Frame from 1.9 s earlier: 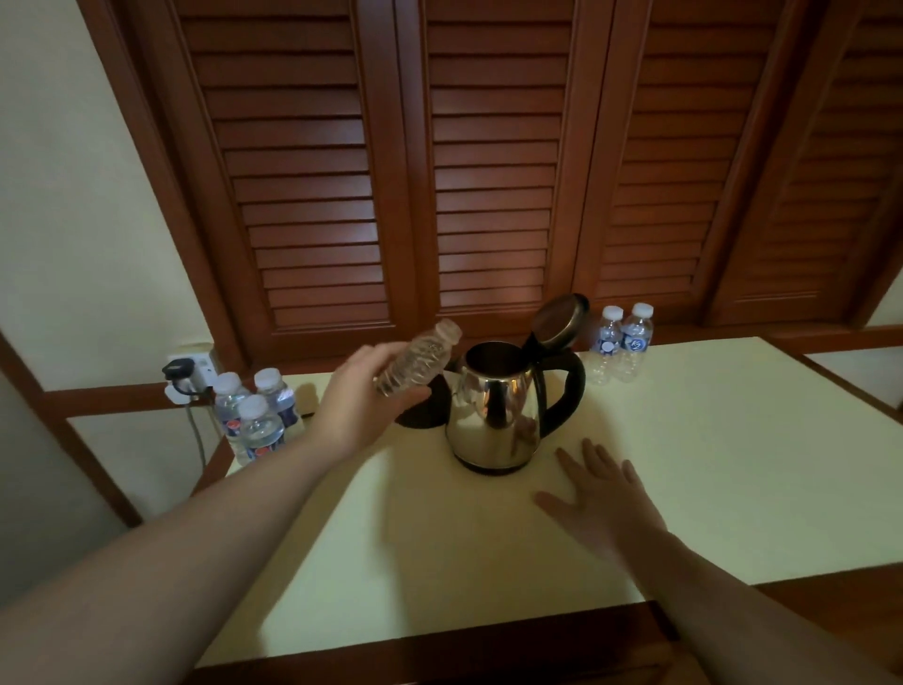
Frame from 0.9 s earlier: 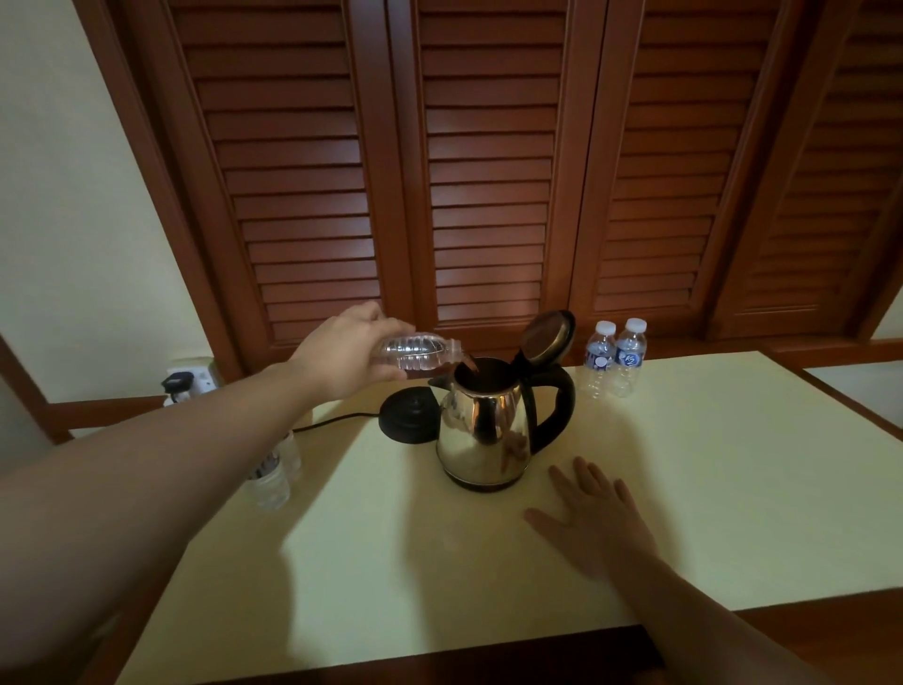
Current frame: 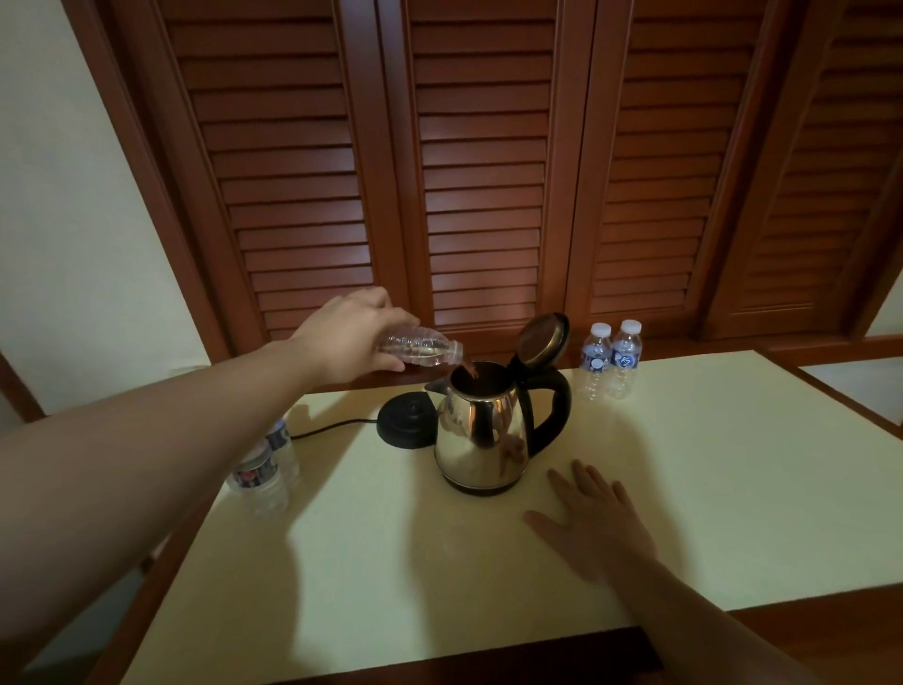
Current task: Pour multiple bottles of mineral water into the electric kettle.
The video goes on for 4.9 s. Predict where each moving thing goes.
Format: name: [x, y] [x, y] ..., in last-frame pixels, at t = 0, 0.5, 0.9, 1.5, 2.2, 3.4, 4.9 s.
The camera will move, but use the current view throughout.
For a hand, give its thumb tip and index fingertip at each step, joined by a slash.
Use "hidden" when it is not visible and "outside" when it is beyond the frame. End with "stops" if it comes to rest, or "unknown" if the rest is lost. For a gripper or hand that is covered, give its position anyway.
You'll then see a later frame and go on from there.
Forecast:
clear plastic bottle without label: [416, 346] [429, 348] [437, 345] [418, 360] [338, 471] [546, 504] [674, 415]
white bottle cap: hidden hidden hidden hidden hidden [616, 488] [713, 384]
left hand: [405, 368]/[417, 316] [417, 365]/[434, 315] [420, 358]/[450, 316] [425, 387]/[412, 354] [360, 504]/[336, 482] [549, 531]/[543, 480] [668, 441]/[644, 419]
right hand: [530, 511]/[552, 464] [532, 508]/[554, 464] [533, 509]/[553, 464] [529, 508]/[551, 465] [435, 541]/[446, 526] [587, 479]/[587, 482] [692, 443]/[689, 421]

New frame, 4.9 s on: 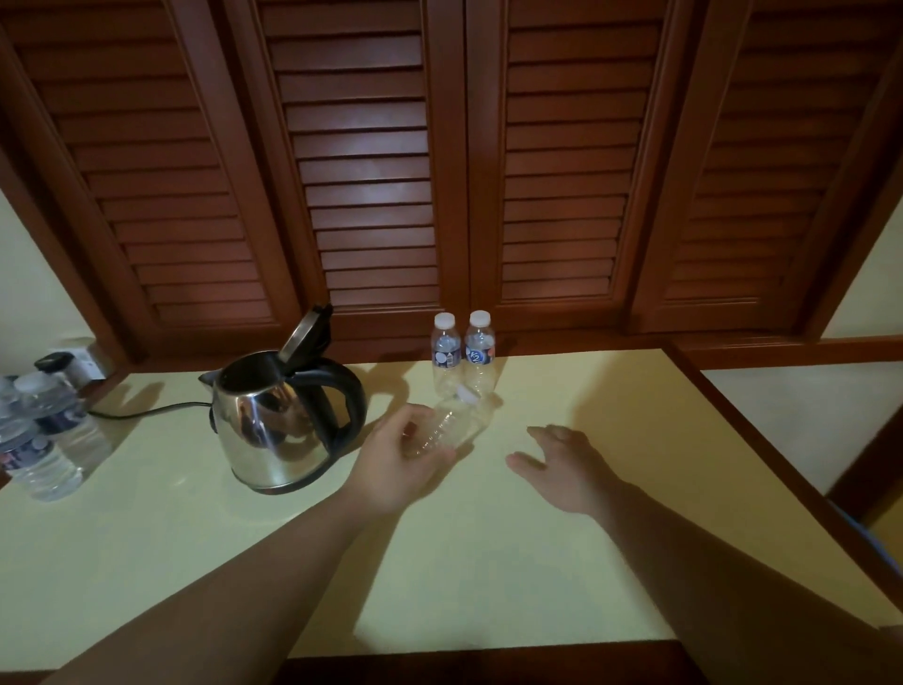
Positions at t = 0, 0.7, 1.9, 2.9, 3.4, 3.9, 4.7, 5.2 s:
clear plastic bottle without label: [447, 425] [447, 373] stops
water bottle with blue and red label: [31, 456] [31, 456] [31, 456] [116, 488] [114, 489] [120, 491] [158, 438] [198, 361]
white bottle cap: [468, 395] [446, 340] stops
white bottle cap: outside outside outside [138, 446] [143, 442] [150, 445] hidden hidden
left hand: [454, 452]/[438, 425] [459, 394]/[436, 377] [87, 566]/[76, 554] [123, 519]/[112, 489] [122, 522]/[112, 494] [125, 526]/[113, 497] [138, 471]/[127, 442] [159, 393]/[171, 340]
right hand: [510, 454]/[532, 427] [510, 455]/[527, 419] [152, 555]/[191, 526] [24, 449]/[80, 452] [27, 462]/[55, 442] [48, 461]/[49, 448] [237, 516]/[270, 522] [285, 516]/[346, 466]

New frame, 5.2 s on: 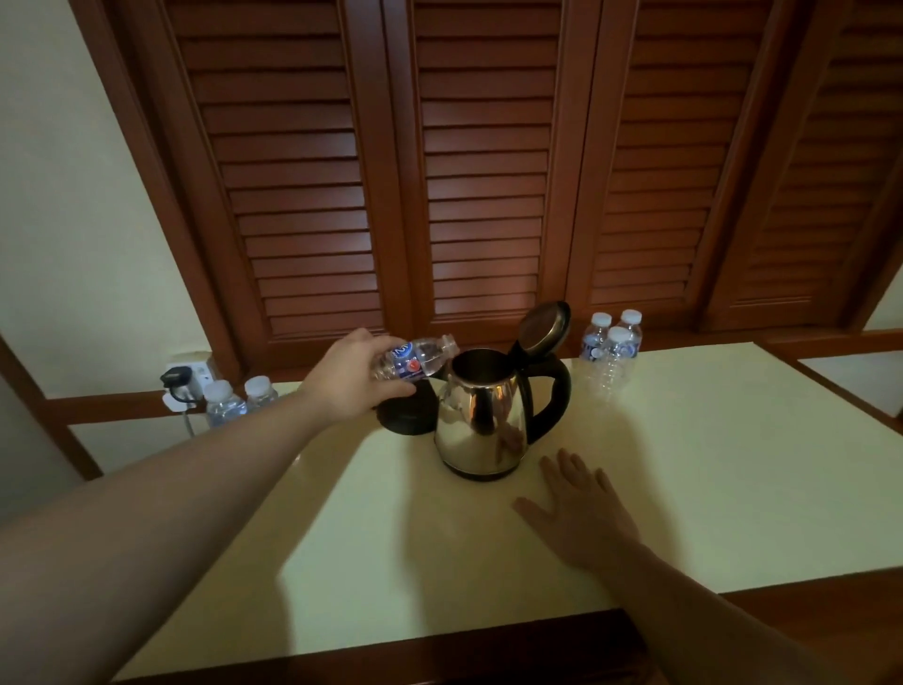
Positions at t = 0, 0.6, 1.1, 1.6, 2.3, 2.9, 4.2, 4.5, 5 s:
water bottle with blue and red label: [411, 360] [414, 347] [413, 339] [424, 337] [442, 320] [423, 339] [403, 489] [446, 497] [563, 501]
white bottle cap: hidden hidden hidden hidden hidden hidden [449, 469] [497, 481] [610, 484]
left hand: [412, 387]/[405, 340] [410, 369]/[412, 317] [406, 360]/[413, 306] [413, 356]/[427, 304] [425, 328]/[450, 290] [418, 365]/[412, 317] [408, 513]/[411, 464] [452, 524]/[454, 474] [576, 527]/[571, 473]
right hand: [521, 496]/[546, 451] [523, 496]/[546, 451] [523, 495]/[546, 451] [524, 494]/[547, 451] [525, 495]/[546, 452] [524, 496]/[545, 453] [443, 471]/[443, 460] [497, 483]/[497, 480] [606, 479]/[615, 490]

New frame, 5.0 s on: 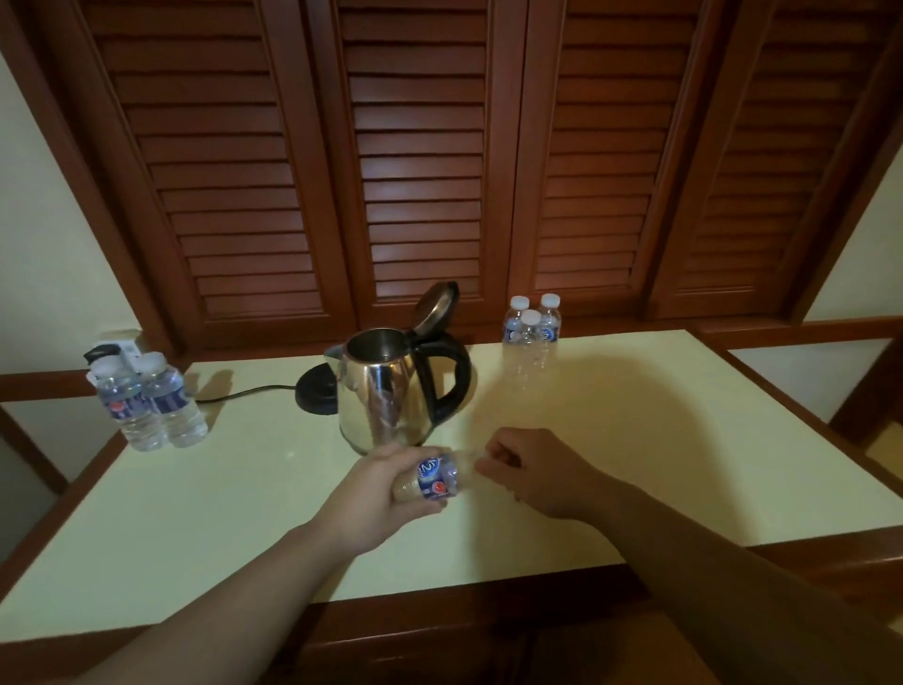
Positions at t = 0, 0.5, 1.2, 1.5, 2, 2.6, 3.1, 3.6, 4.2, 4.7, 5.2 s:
water bottle with blue and red label: [433, 477] [522, 452] [573, 372] [559, 354] [552, 349] stops
water bottle with blue and red label: [130, 405] [130, 405] [130, 405] [130, 405] [130, 405] [130, 405] [130, 405] [130, 404] [128, 432] [209, 459] [197, 460]
white bottle cap: [483, 462] [562, 433] [583, 339] [563, 321] stops
white bottle cap: [107, 366] [107, 366] [107, 366] [107, 366] [107, 366] [107, 366] [107, 366] [105, 363] [105, 393] [196, 421] [167, 423]
left hand: [445, 503]/[447, 451] [534, 477]/[521, 426] [534, 427]/[514, 394] [530, 421]/[508, 394] [531, 422]/[508, 397] [464, 479]/[461, 457] [209, 523]/[222, 501] [139, 445]/[108, 418] [141, 456]/[132, 429] [209, 494]/[204, 460] [215, 487]/[208, 454]
right hand: [477, 457]/[489, 467] [560, 427]/[568, 434] [572, 350]/[584, 350] [552, 337]/[567, 333] [549, 383]/[574, 358] [484, 459]/[489, 440] [259, 495]/[284, 463] [236, 489]/[268, 445] [237, 490]/[270, 447] [196, 388]/[210, 417] [155, 429]/[193, 422]

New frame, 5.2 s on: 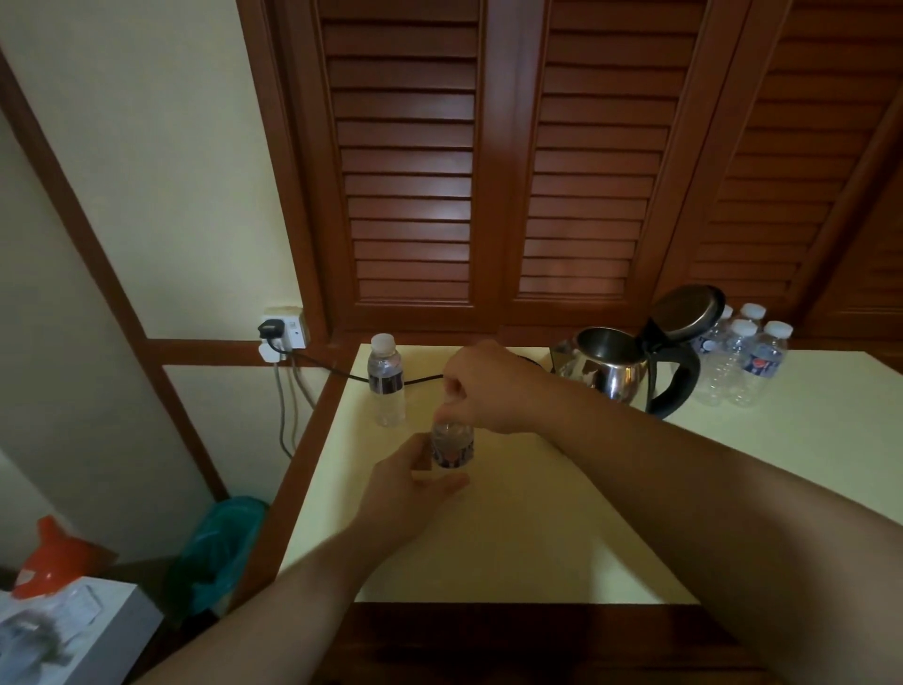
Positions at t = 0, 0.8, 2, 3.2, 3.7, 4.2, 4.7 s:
water bottle with blue and red label: [451, 446] [454, 445] [520, 341] [545, 319] [552, 314] [560, 305] [567, 310]
white bottle cap: [451, 408] [462, 385] hidden [528, 487] [528, 487] hidden hidden
left hand: [464, 474]/[448, 440] [462, 477]/[448, 444] [540, 370]/[524, 337] [546, 339]/[559, 291] [555, 335]/[571, 286] [558, 323]/[584, 278] [559, 320]/[593, 281]
right hand: [438, 413]/[466, 409] [453, 391]/[442, 367] [646, 493]/[655, 449] [649, 491]/[652, 450] [656, 489]/[655, 450] stops

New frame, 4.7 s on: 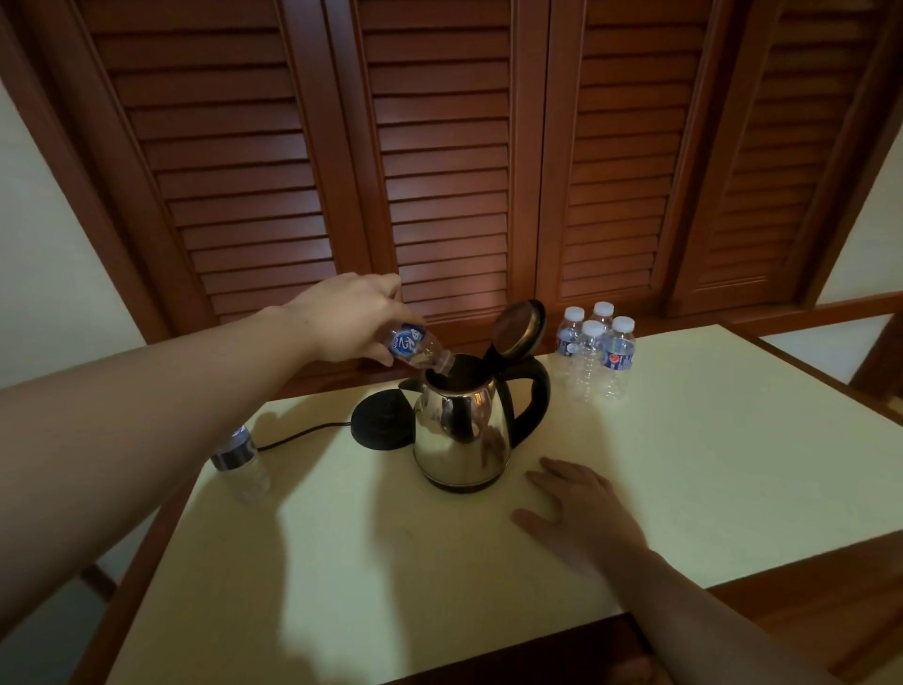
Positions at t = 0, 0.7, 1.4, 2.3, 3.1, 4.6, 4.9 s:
water bottle with blue and red label: [412, 343] [423, 347] [333, 452] [314, 508] [298, 530] [512, 479] [579, 442]
white bottle cap: hidden hidden hidden [375, 471] [354, 502] [506, 442] [569, 409]
left hand: [394, 359]/[425, 312] [405, 363]/[432, 316] [357, 473]/[333, 444] [325, 537]/[317, 487] [309, 555]/[311, 493] [526, 507]/[505, 464] [594, 472]/[579, 441]
right hand: [517, 508]/[527, 463] [517, 508]/[527, 464] [463, 526]/[471, 496] [371, 481]/[372, 461] [347, 502]/[357, 502] [594, 471]/[599, 458] [633, 445]/[645, 412]

